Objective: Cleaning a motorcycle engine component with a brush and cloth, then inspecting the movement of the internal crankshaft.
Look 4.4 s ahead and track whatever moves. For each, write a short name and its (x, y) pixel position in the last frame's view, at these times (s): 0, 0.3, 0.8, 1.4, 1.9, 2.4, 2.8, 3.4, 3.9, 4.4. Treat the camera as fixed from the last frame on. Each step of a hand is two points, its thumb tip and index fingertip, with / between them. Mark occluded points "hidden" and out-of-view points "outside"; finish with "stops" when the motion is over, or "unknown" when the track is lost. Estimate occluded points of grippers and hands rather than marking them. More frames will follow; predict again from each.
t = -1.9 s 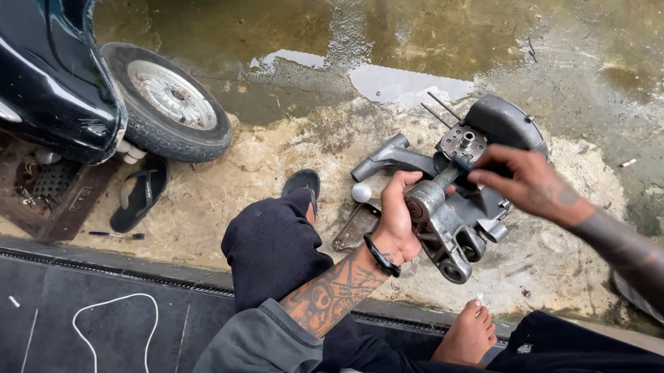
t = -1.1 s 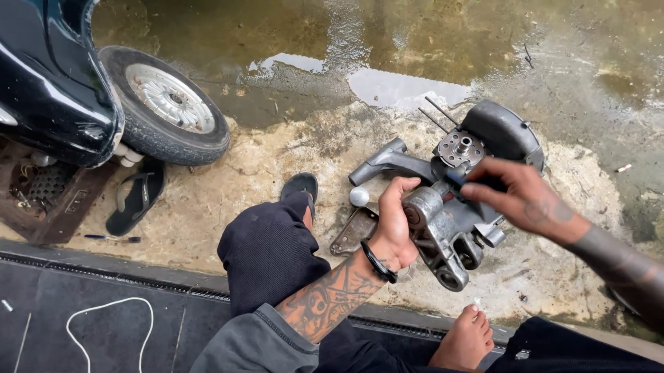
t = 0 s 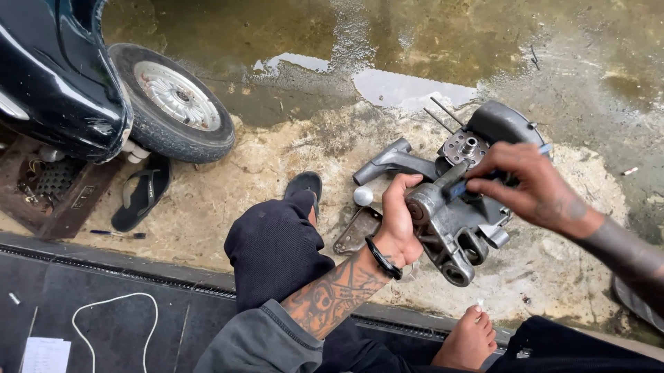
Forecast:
grey metal pivot arm with shaft: (439, 222) (435, 224) (438, 224) (435, 221) (429, 216) (427, 214) (436, 218) stops
blue brush: (459, 189) (456, 205) (463, 216) (456, 236) (461, 236) (461, 222) (457, 206) (455, 189) (449, 201) (452, 219)
left hand: (418, 175)/(434, 191) (417, 176)/(449, 189) (420, 174)/(456, 188) (416, 173)/(453, 189) (408, 169)/(444, 178) (405, 167)/(442, 176) (416, 170)/(447, 180) (415, 176)/(422, 193) (417, 178)/(443, 187) (415, 176)/(448, 189)
right hand: (469, 188)/(468, 183) (463, 203)/(461, 198) (473, 216)/(472, 212) (466, 237)/(460, 231) (468, 233)/(465, 235) (465, 213)/(465, 215) (464, 202)/(468, 203) (464, 183)/(468, 182) (458, 198)/(458, 196) (463, 215)/(460, 217)

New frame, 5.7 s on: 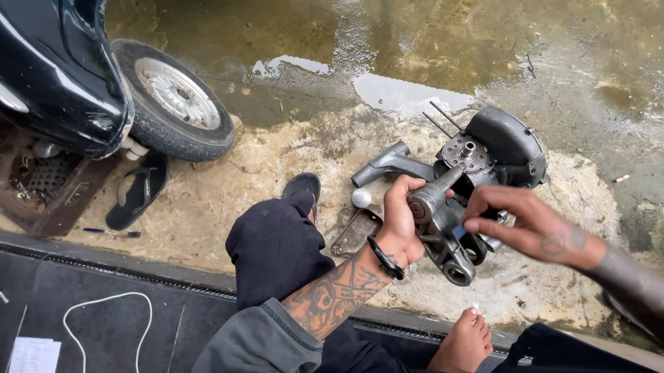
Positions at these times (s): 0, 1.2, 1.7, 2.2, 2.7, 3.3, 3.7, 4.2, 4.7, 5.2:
grey metal pivot arm with shaft: (438, 224) (449, 232) (487, 234) (508, 243) (507, 244) (505, 246) (504, 247) (500, 247) (496, 251) (469, 251)
blue brush: (460, 231) (466, 212) (502, 221) (520, 231) (523, 229) (514, 233) (514, 228) (508, 224) (505, 213) (493, 199)
left hand: (421, 181)/(453, 194) (429, 184)/(449, 197) (459, 180)/(463, 196) (482, 191)/(483, 207) (479, 191)/(479, 207) (479, 193)/(482, 208) (478, 194)/(480, 207) (477, 198)/(481, 207) (481, 195)/(481, 211) (462, 201)/(476, 216)
right hand: (470, 228)/(469, 230) (475, 210)/(478, 207) (509, 216)/(512, 222) (512, 215)/(530, 236) (517, 209)/(543, 234) (507, 208)/(536, 232) (510, 205)/(537, 229) (508, 200)/(535, 224) (504, 190)/(527, 212) (496, 178)/(516, 195)

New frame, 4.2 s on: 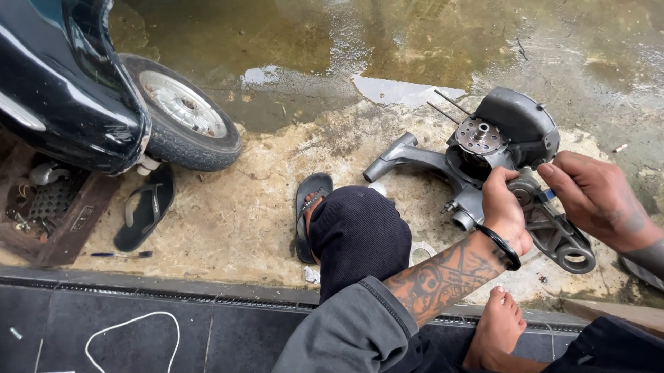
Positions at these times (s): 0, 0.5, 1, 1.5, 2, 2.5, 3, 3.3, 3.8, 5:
grey metal pivot arm with shaft: (542, 218) (539, 221) (515, 224) (510, 224) (513, 221) (515, 217) (517, 215) (519, 217) (516, 222) (518, 228)
blue brush: (548, 194) (545, 183) (531, 171) (520, 166) (533, 153) (556, 142) (543, 162) (544, 160) (527, 170) (531, 169)
left hand: (511, 173)/(517, 181) (517, 169)/(520, 184) (502, 175)/(517, 189) (492, 180)/(516, 186) (491, 181)/(521, 181) (489, 172)/(527, 178) (491, 170)/(536, 177) (492, 169)/(533, 178) (492, 173)/(527, 181) (496, 176)/(539, 187)
right hand: (545, 170)/(575, 190) (542, 160)/(567, 179) (532, 149)/(553, 164) (524, 145)/(544, 164) (540, 128)/(560, 147) (567, 118)/(590, 142) (547, 137)/(563, 153) (547, 136)/(567, 153) (527, 145)/(551, 161) (536, 147)/(558, 167)

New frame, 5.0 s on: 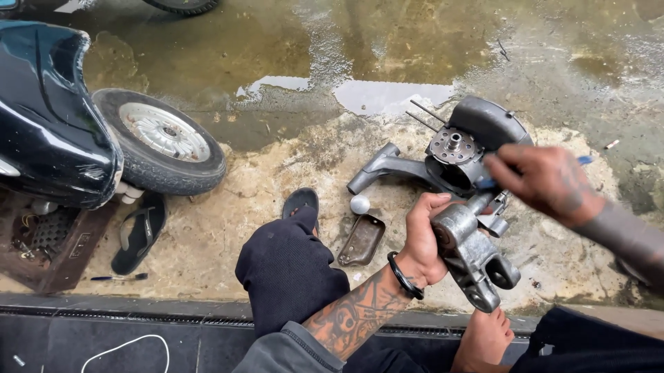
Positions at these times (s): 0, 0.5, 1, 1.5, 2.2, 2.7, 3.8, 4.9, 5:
grey metal pivot arm with shaft: (469, 247) (471, 250) (472, 251) (478, 256) (464, 242) (464, 240) (461, 239) stops
blue brush: (486, 183) (489, 192) (500, 176) (506, 177) (503, 176) (492, 187) (479, 195) (494, 165) (475, 187)
left hand: (445, 195)/(488, 205) (448, 195)/(474, 209) (452, 197)/(481, 214) (457, 202)/(492, 220) (442, 196)/(474, 208) (443, 193)/(480, 199) (433, 190)/(453, 203) (432, 189)/(476, 200) (430, 187)/(450, 201)
right hand: (488, 162)/(511, 180) (491, 170)/(519, 190) (505, 157)/(524, 174) (510, 156)/(537, 171) (507, 158)/(531, 174) (494, 168)/(516, 182) (479, 177)/(496, 195) (499, 150)/(520, 170) (475, 170)/(492, 190)

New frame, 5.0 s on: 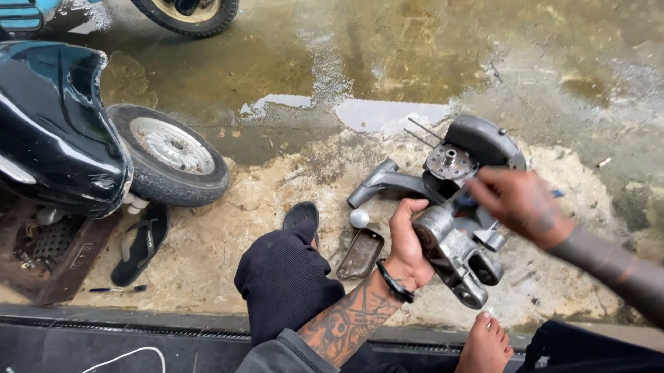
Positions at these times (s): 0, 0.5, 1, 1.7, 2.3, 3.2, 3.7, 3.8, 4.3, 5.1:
grey metal pivot arm with shaft: (450, 247) (453, 246) (461, 250) (450, 247) (449, 246) (445, 239) (446, 234) (449, 239) (452, 231) (438, 249)
blue brush: (468, 201) (487, 181) (464, 208) (467, 243) (462, 224) (467, 247) (464, 239) (467, 231) (472, 243) (452, 259)
left hand: (424, 200)/(443, 213) (428, 203)/(468, 215) (439, 198)/(465, 208) (424, 200)/(443, 215) (420, 199)/(437, 211) (418, 192)/(446, 198) (419, 190)/(450, 199) (423, 191)/(456, 201) (425, 173)/(471, 194) (421, 185)/(462, 203)
right hand: (467, 185)/(484, 204) (491, 169)/(511, 189) (458, 196)/(475, 208) (455, 213)/(483, 221) (452, 196)/(472, 206) (450, 222)/(471, 230) (458, 212)/(471, 214) (461, 208)/(484, 218) (448, 217)/(481, 221) (436, 232)/(462, 233)

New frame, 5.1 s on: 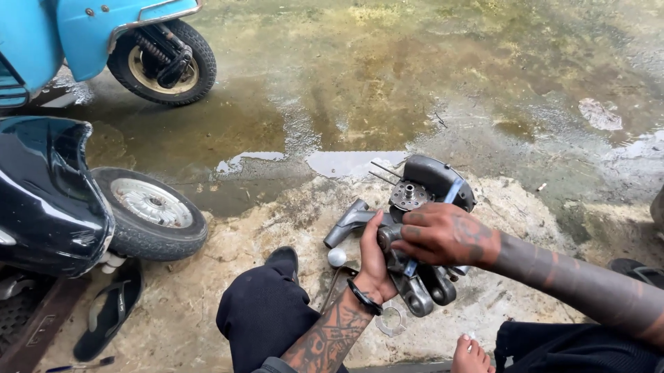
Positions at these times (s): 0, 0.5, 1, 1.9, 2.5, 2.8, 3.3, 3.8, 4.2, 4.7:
grey metal pivot arm with shaft: (403, 265) (410, 266) (409, 270) (407, 266) (403, 254) (404, 257) (409, 266) (412, 277) stops
blue brush: (411, 268) (421, 247) (417, 249) (421, 258) (422, 251) (425, 257) (423, 256) (417, 278) (421, 251) (403, 262)
left hand: (380, 211)/(417, 223) (392, 213)/(416, 229) (392, 220)/(413, 237) (381, 221)/(406, 231) (375, 214)/(404, 223) (381, 216)/(408, 228) (386, 222)/(411, 237) (392, 224)/(414, 234) (393, 222)/(420, 236) (387, 228)/(413, 237)
right hand: (395, 246)/(416, 245) (410, 225)/(428, 228) (405, 228)/(424, 234) (407, 234)/(430, 240) (407, 229)/(432, 235) (409, 234)/(432, 239) (406, 234)/(426, 236) (394, 253)/(419, 255) (397, 233)/(427, 228) (399, 242)/(421, 243)

